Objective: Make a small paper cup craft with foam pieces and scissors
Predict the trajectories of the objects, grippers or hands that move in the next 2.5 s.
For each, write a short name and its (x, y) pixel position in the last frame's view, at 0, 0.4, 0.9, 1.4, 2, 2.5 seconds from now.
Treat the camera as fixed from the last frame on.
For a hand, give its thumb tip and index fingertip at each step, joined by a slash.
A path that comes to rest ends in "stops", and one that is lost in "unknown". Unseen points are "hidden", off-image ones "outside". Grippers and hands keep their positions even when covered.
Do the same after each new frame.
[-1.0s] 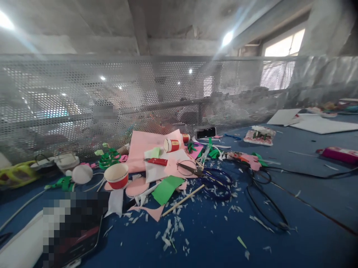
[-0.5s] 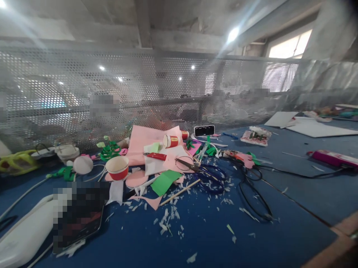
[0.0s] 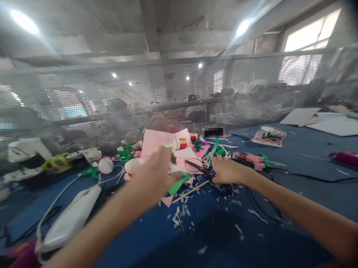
blue-handled scissors: (207, 171) (209, 170) (209, 163) (208, 158) (209, 159) (215, 161)
thin wooden stick: (190, 191) (195, 189) (173, 169) (176, 170) (164, 167) (217, 207)
left hand: (185, 171)/(177, 163) (186, 194)/(187, 194) (172, 179)/(172, 183) (175, 182)/(176, 182) (171, 173)/(168, 172) (187, 206)/(197, 200)
right hand: (215, 178)/(213, 165) (209, 175)/(212, 171) (209, 165)/(206, 169) (205, 171)/(209, 165) (210, 166)/(211, 167) (213, 166)/(219, 170)

